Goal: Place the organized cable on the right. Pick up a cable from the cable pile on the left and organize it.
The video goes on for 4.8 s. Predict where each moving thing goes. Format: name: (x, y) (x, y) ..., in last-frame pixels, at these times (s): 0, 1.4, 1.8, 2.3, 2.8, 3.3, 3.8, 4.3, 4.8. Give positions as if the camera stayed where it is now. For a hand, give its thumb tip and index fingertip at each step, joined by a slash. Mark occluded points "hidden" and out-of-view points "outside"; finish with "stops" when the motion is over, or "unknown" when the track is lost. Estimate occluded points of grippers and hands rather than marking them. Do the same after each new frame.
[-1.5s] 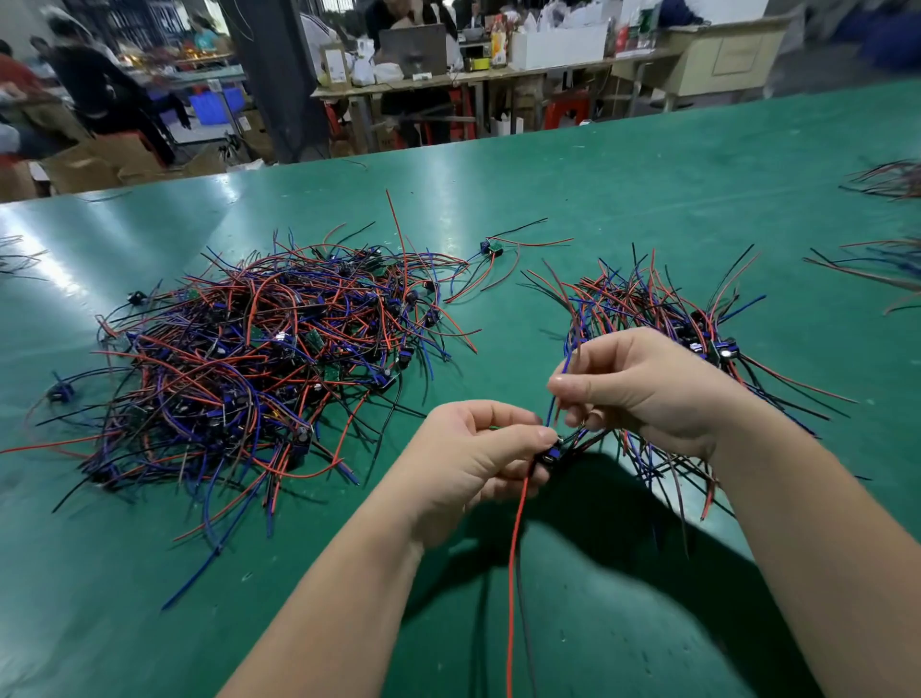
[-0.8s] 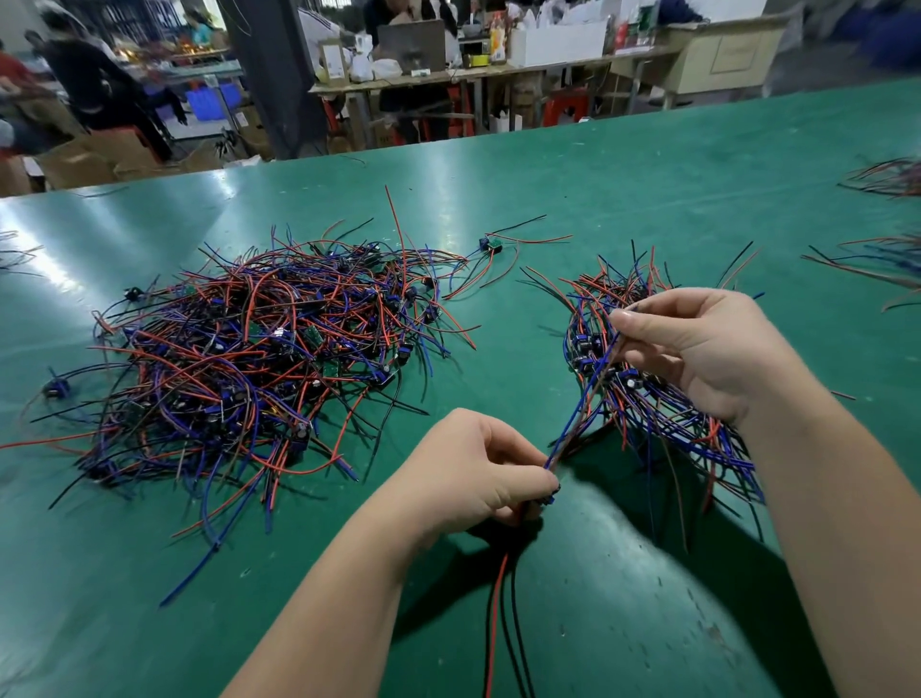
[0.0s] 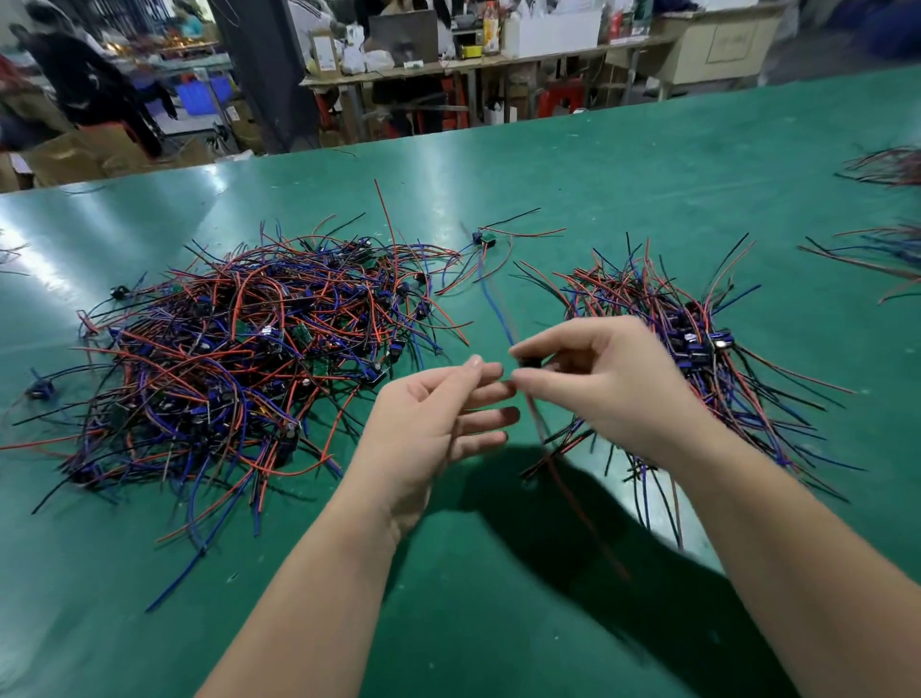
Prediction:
small circuit module with colored wires: hidden (495, 328) (515, 318) (508, 389) (536, 440) (540, 478) (487, 366) (407, 316) (554, 377)
left hand: (484, 362)/(507, 376) (497, 394)/(507, 373) (486, 351)/(497, 365) (499, 377)/(525, 360) (550, 433)/(551, 440) (558, 472)/(578, 456) (478, 370)/(462, 357) (406, 332)/(396, 314) (507, 413)/(557, 371)
right hand: (509, 376)/(507, 358) (521, 349)/(508, 382) (516, 384)/(496, 390) (530, 332)/(498, 367) (530, 379)/(544, 392) (635, 268)/(627, 285) (621, 294)/(605, 303) (565, 471)/(493, 418) (547, 348)/(534, 356)

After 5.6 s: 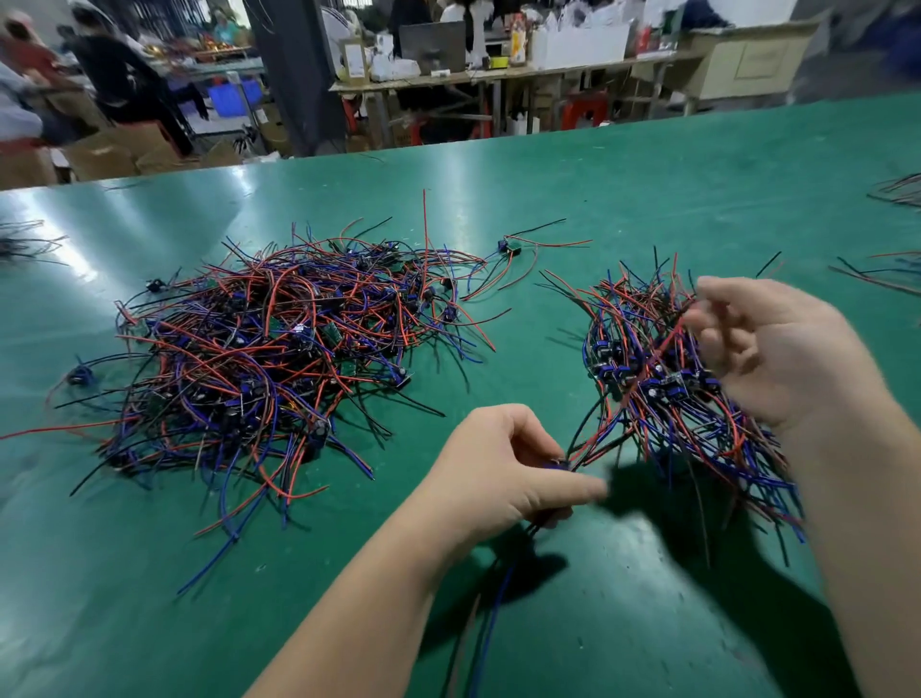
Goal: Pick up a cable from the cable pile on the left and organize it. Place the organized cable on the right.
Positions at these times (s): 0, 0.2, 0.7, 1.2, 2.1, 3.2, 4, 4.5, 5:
small circuit module with colored wires: (557, 471) (539, 443) (538, 385) (702, 327) hidden hidden hidden hidden hidden
small circuit module with colored wires: hidden hidden hidden hidden hidden hidden (498, 316) (457, 340) (513, 415)
left hand: (606, 490)/(547, 455) (601, 454)/(539, 435) (505, 338)/(554, 386) (474, 334)/(545, 350) (489, 362)/(522, 390) (441, 354)/(430, 323) (441, 344)/(434, 413) (443, 319)/(506, 319) (528, 386)/(575, 445)
right hand: (695, 276)/(717, 286) (793, 247)/(798, 269) (526, 407)/(524, 379) (694, 345)/(687, 321) (642, 430)/(631, 393) (512, 397)/(495, 397) (532, 362)/(526, 346) (496, 388)/(510, 394) (527, 372)/(509, 378)

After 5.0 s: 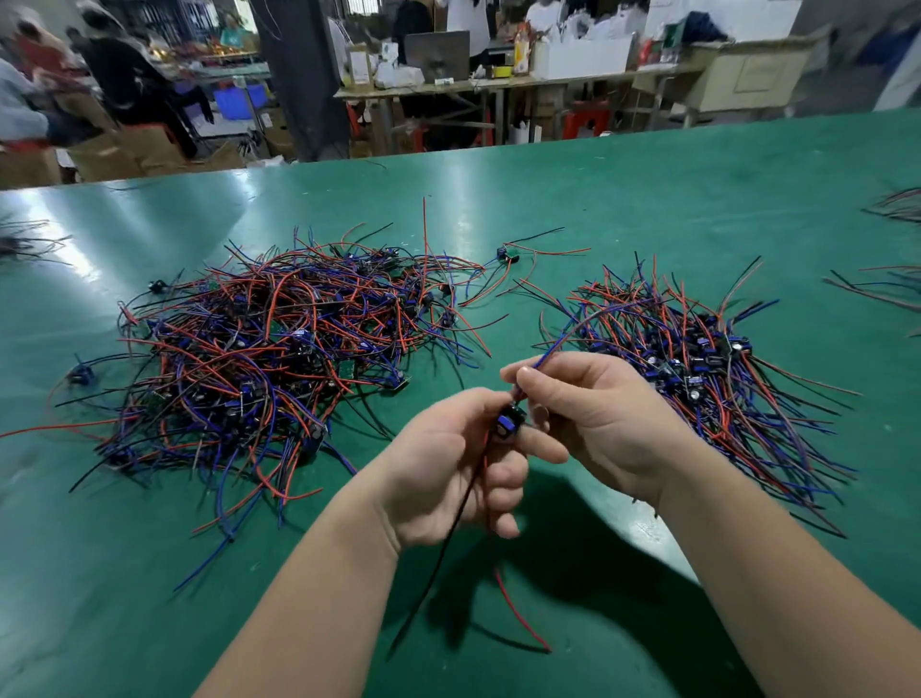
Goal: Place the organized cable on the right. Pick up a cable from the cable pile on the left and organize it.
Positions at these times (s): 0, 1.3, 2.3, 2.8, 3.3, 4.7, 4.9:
small circuit module with colored wires: (507, 422) (510, 379) (558, 492) (500, 396) (717, 350) hidden hidden
left hand: (522, 393)/(566, 452) (520, 381)/(512, 363) (575, 511)/(557, 485) (486, 359)/(514, 394) (427, 384)/(428, 363) (518, 423)/(541, 370) (522, 430)/(545, 368)
right hand: (520, 379)/(503, 385) (535, 395)/(531, 372) (610, 317)/(620, 321) (485, 417)/(489, 387) (713, 355)/(718, 346) (544, 387)/(531, 354) (539, 368)/(541, 359)

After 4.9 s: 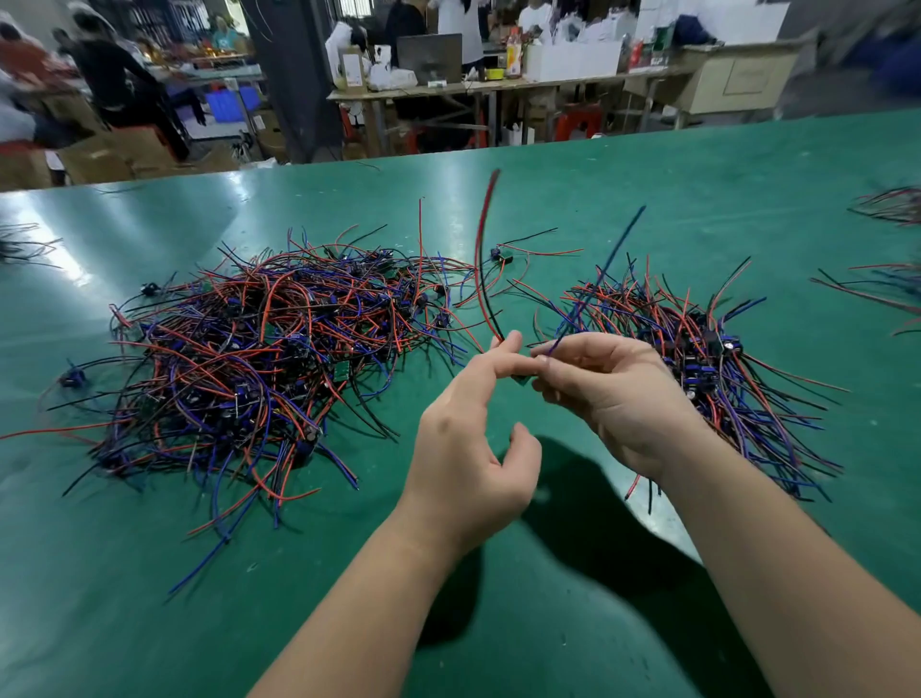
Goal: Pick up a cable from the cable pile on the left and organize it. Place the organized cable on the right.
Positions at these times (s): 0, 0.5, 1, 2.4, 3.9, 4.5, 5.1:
small circuit module with colored wires: (527, 374) (562, 361) (552, 431) (584, 338) (592, 329) (697, 369) hidden
left hand: (517, 428)/(538, 366) (542, 403)/(546, 373) (564, 426)/(566, 430) (525, 459)/(569, 411) (458, 346)/(519, 372) (408, 419)/(371, 407) (445, 361)/(409, 329)
right hand: (533, 367)/(534, 357) (570, 328)/(575, 325) (548, 385)/(550, 383) (588, 320)/(577, 318) (583, 332)/(585, 325) (695, 360)/(708, 374) (561, 344)/(547, 352)

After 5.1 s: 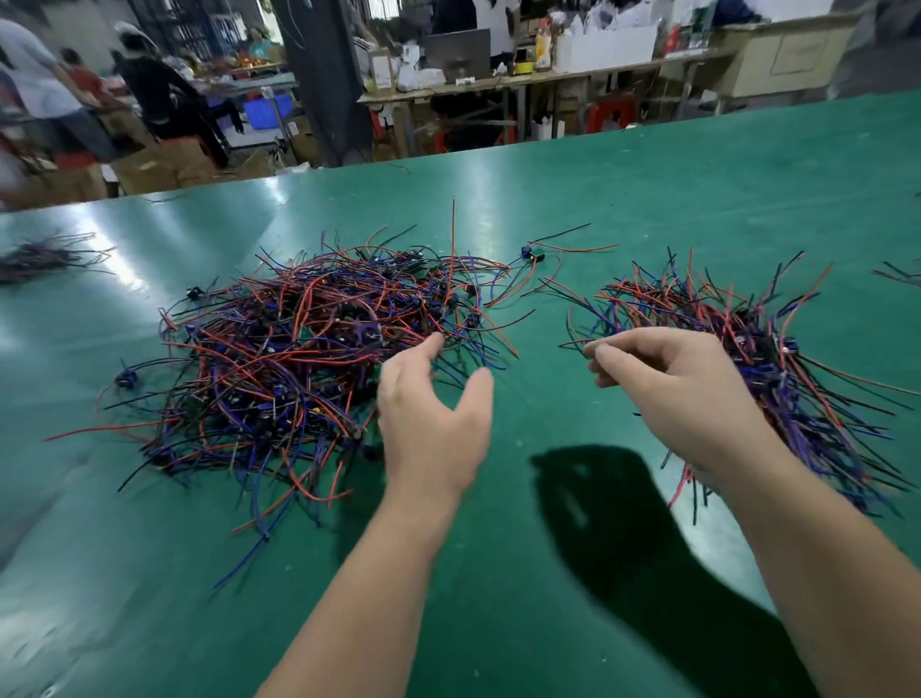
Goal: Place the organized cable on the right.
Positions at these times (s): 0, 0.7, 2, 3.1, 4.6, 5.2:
small circuit module with colored wires: hidden (535, 346) (518, 302) (557, 387) (576, 431) (562, 440)
left hand: (477, 364)/(441, 331) (539, 386)/(572, 397) (450, 355)/(446, 341) (558, 398)/(576, 377) (602, 437)/(585, 442) (606, 440)/(591, 422)
right hand: (598, 345)/(583, 354) (595, 364)/(588, 332) (601, 336)/(568, 336) (555, 372)/(545, 369) (673, 289)/(696, 293) (656, 315)/(645, 317)

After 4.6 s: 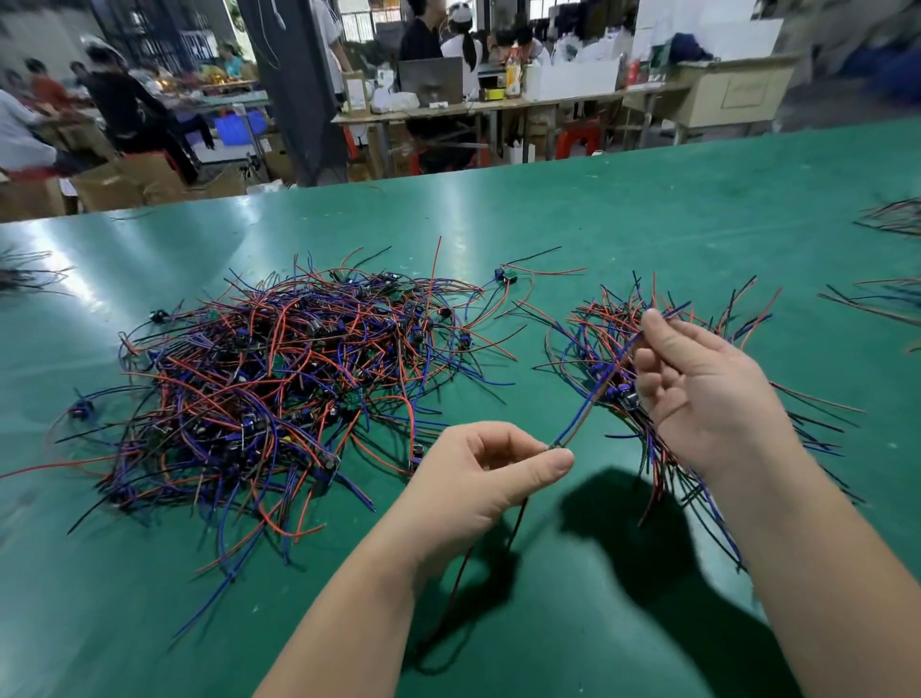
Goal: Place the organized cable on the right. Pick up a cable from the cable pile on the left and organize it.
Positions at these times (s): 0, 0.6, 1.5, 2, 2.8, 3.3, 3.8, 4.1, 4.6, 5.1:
small circuit module with colored wires: (548, 458) (533, 471) (561, 477) (520, 460) (736, 393) hidden hidden hidden hidden hidden
small circuit module with colored wires: (417, 453) (417, 453) (417, 453) (417, 453) (417, 453) (514, 434) (529, 434) (552, 390) (640, 383) (666, 472)
left hand: (572, 465)/(557, 469) (575, 472)/(561, 452) (579, 479)/(561, 464) (530, 442)/(516, 443) (443, 427)/(440, 417) (518, 424)/(492, 380) (526, 413)/(489, 367) (476, 400)/(442, 375) (459, 488)/(515, 430) (478, 380)/(542, 449)
right hand: (636, 318)/(657, 322) (622, 341)/(611, 343) (535, 418)/(550, 431) (549, 382)/(560, 352) (752, 404)/(744, 399) (520, 397)/(507, 404) (530, 408)/(532, 410) (566, 371)/(571, 371) (622, 337)/(622, 349) (629, 420)/(612, 425)

